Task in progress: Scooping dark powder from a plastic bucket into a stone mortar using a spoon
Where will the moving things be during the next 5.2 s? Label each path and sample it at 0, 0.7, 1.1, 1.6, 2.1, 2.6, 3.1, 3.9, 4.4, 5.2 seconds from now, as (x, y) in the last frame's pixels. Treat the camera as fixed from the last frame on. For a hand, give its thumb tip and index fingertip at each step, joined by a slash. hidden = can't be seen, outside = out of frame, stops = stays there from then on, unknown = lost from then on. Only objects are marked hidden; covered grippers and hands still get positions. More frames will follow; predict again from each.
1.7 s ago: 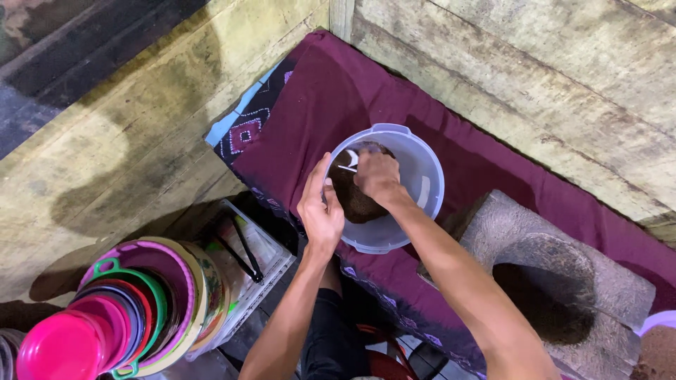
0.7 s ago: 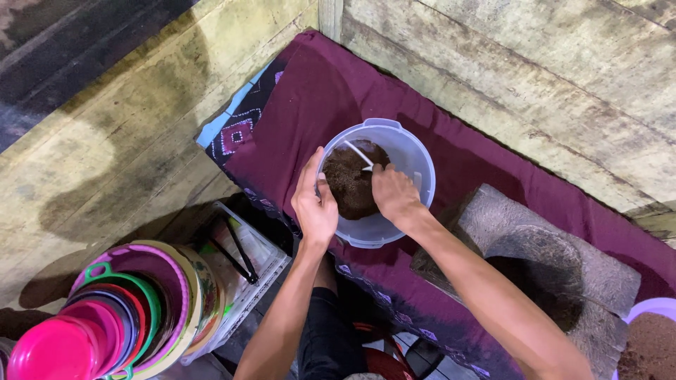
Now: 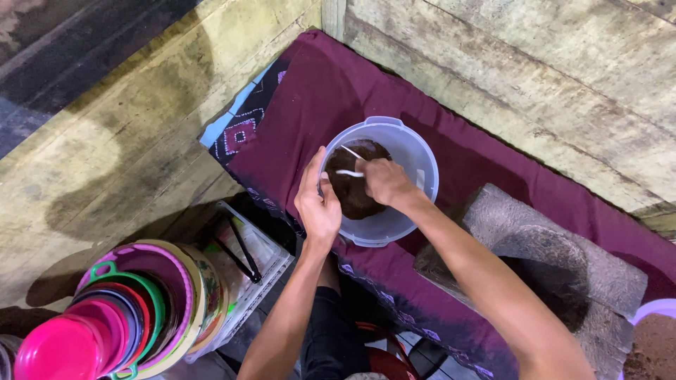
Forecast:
translucent plastic bucket: (379, 183) (377, 177) (373, 166) (367, 161) (360, 156) stops
white plastic spoon: (352, 174) (365, 193) (362, 194) (358, 193) (351, 186) (350, 178) (370, 157) (400, 152) (472, 186) (560, 272)
left hand: (322, 176)/(325, 149) (322, 171)/(325, 143) (320, 159)/(320, 131) (315, 149)/(316, 125) (308, 140)/(307, 123) (311, 131)/(304, 120) (322, 119)/(331, 114) (344, 124)/(364, 117) (410, 140)/(433, 135) (545, 257)/(612, 241)
right hand: (371, 184)/(364, 176) (374, 205)/(377, 191) (373, 200)/(376, 197) (365, 195)/(369, 194) (355, 182)/(358, 185) (358, 174)/(358, 179) (382, 151)/(382, 157) (412, 146)/(413, 156) (484, 181)/(487, 195) (586, 291)/(581, 282)

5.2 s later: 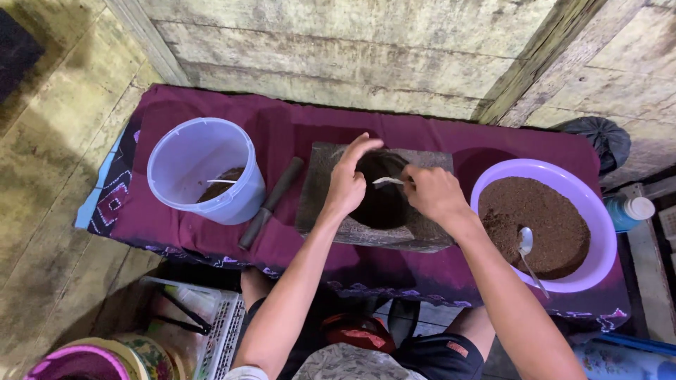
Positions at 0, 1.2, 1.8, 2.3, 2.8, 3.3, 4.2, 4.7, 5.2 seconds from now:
translucent plastic bucket: (207, 172) (207, 172) (207, 172) (207, 172) (207, 172) (207, 172) (218, 177) (214, 185) (218, 183)
white plastic spoon: (389, 182) (378, 204) (382, 204) (387, 202) (385, 185) (361, 165) (196, 187) (220, 198) (244, 210)
left hand: (358, 174)/(381, 140) (339, 187)/(344, 167) (343, 187)/(343, 168) (340, 186)/(340, 171) (342, 187)/(341, 173) (317, 227)/(301, 192) (158, 184)/(149, 162) (153, 193)/(145, 172) (156, 192)/(149, 170)
right hand: (408, 186)/(406, 182) (390, 203)/(391, 204) (396, 203)/(393, 206) (399, 201)/(397, 203) (401, 184)/(401, 184) (376, 161)/(375, 166) (205, 187)/(210, 188) (252, 179)/(261, 182) (247, 204)/(258, 200)

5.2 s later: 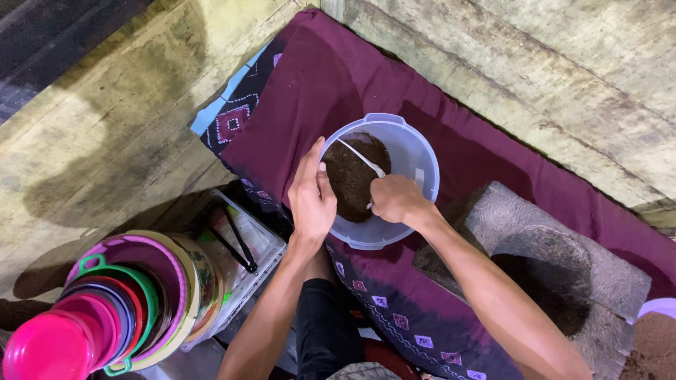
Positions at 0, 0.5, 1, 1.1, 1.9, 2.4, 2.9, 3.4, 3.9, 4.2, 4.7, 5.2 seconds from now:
translucent plastic bucket: (378, 182) (378, 182) (379, 183) (379, 184) (380, 182) (379, 179) (376, 168) (375, 153) (365, 153) stops
white plastic spoon: (370, 206) (357, 193) (357, 209) (352, 203) (357, 166) (359, 192) (363, 197) (365, 188) (357, 186) (354, 175) (376, 145) (397, 151)
left hand: (319, 165)/(324, 139) (319, 164)/(324, 140) (320, 164)/(325, 139) (320, 164)/(326, 139) (321, 164)/(327, 138) (321, 161)/(326, 135) (319, 149)/(323, 122) (321, 130)/(325, 106) (315, 130)/(318, 110) (314, 121)/(311, 110) (318, 103)/(324, 89) (336, 115)/(363, 104)
right hand: (377, 203)/(386, 201) (370, 189)/(377, 202) (362, 206)/(372, 204) (360, 203)/(373, 202) (375, 192)/(371, 165) (366, 201)/(367, 190) (366, 202)/(374, 207) (373, 187)/(380, 194) (366, 187)/(366, 190) (368, 175)/(359, 177) (398, 145)/(387, 146) (416, 153)/(408, 158)

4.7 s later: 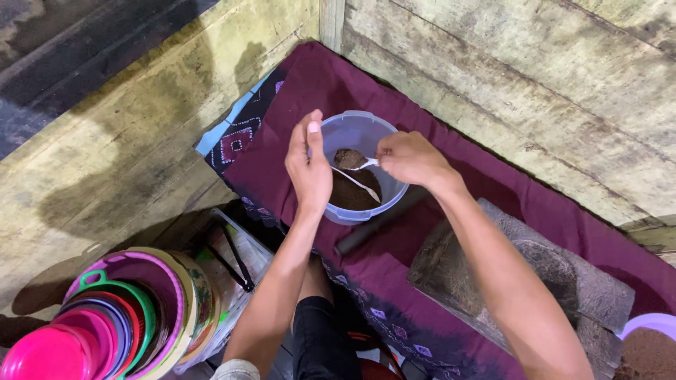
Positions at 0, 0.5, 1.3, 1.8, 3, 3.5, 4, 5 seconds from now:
translucent plastic bucket: (355, 168) (355, 168) (355, 168) (355, 168) (355, 168) (355, 168) (362, 185) (362, 178)
white plastic spoon: (368, 163) (386, 168) (514, 234) (549, 284) (572, 275) (383, 173) (358, 187) (355, 208)
left hand: (313, 124)/(319, 112) (330, 135)/(355, 126) (450, 177)/(479, 172) (539, 244)/(549, 235) (503, 227)/(513, 223) (328, 165)/(318, 136) (310, 196)/(323, 160) (308, 178)/(317, 153)
right hand: (387, 163)/(378, 164) (404, 170)/(397, 174) (540, 241)/(523, 241) (564, 297)/(561, 298) (607, 288)/(590, 285) (400, 174)/(397, 173) (374, 189)/(374, 187) (359, 208)/(367, 214)

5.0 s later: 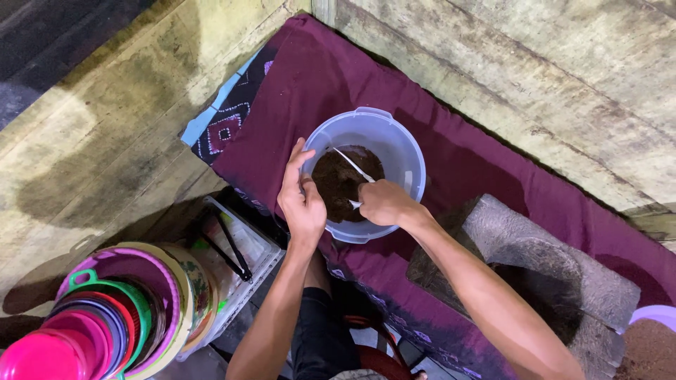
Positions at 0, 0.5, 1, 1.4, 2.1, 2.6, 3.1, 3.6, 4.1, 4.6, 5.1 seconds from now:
translucent plastic bucket: (362, 175) (357, 158) stops
white plastic spoon: (355, 204) (348, 185) (361, 159) (381, 154) (429, 172) (570, 270) (551, 271) (525, 289) (525, 280) (527, 282) (530, 287)
left hand: (304, 179)/(313, 152) (303, 157)/(311, 128) (296, 126)/(298, 111) (319, 121)/(332, 110) (357, 135)/(390, 124) (495, 195)/(520, 194) (533, 259)/(547, 248) (518, 255)/(530, 243) (516, 256)/(528, 244) stops
right hand: (359, 204)/(367, 208) (350, 183)/(363, 191) (378, 165)/(380, 156) (392, 158)/(400, 149) (452, 174)/(440, 177) (601, 286)/(576, 275) (580, 292)/(571, 287) (547, 306)/(539, 303) (548, 293)/(537, 291) (547, 300)/(541, 299) (553, 314)/(546, 309)

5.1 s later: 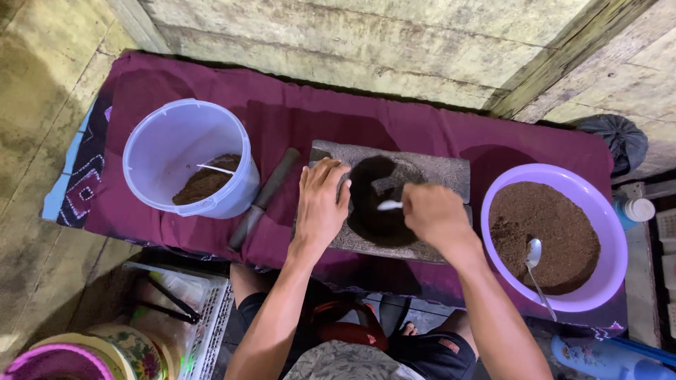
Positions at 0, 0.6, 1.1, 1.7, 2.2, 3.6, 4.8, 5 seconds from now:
translucent plastic bucket: (191, 159) (191, 159) (191, 159) (191, 184) (189, 188) stops
white plastic spoon: (391, 205) (379, 163) (200, 155) (184, 184) (182, 196) (189, 174) (204, 196) (213, 175)
left hand: (348, 183)/(348, 171) (274, 161)/(278, 148) (157, 172)/(133, 152) (140, 214)/(120, 183) (131, 214)/(116, 193) (129, 220)/(129, 202) stops
right hand: (413, 218)/(410, 216) (398, 167)/(397, 167) (218, 152)/(219, 150) (212, 190)/(197, 182) (212, 203)/(202, 201) (212, 190)/(203, 172) (217, 193)/(217, 189) (232, 182)/(224, 167)

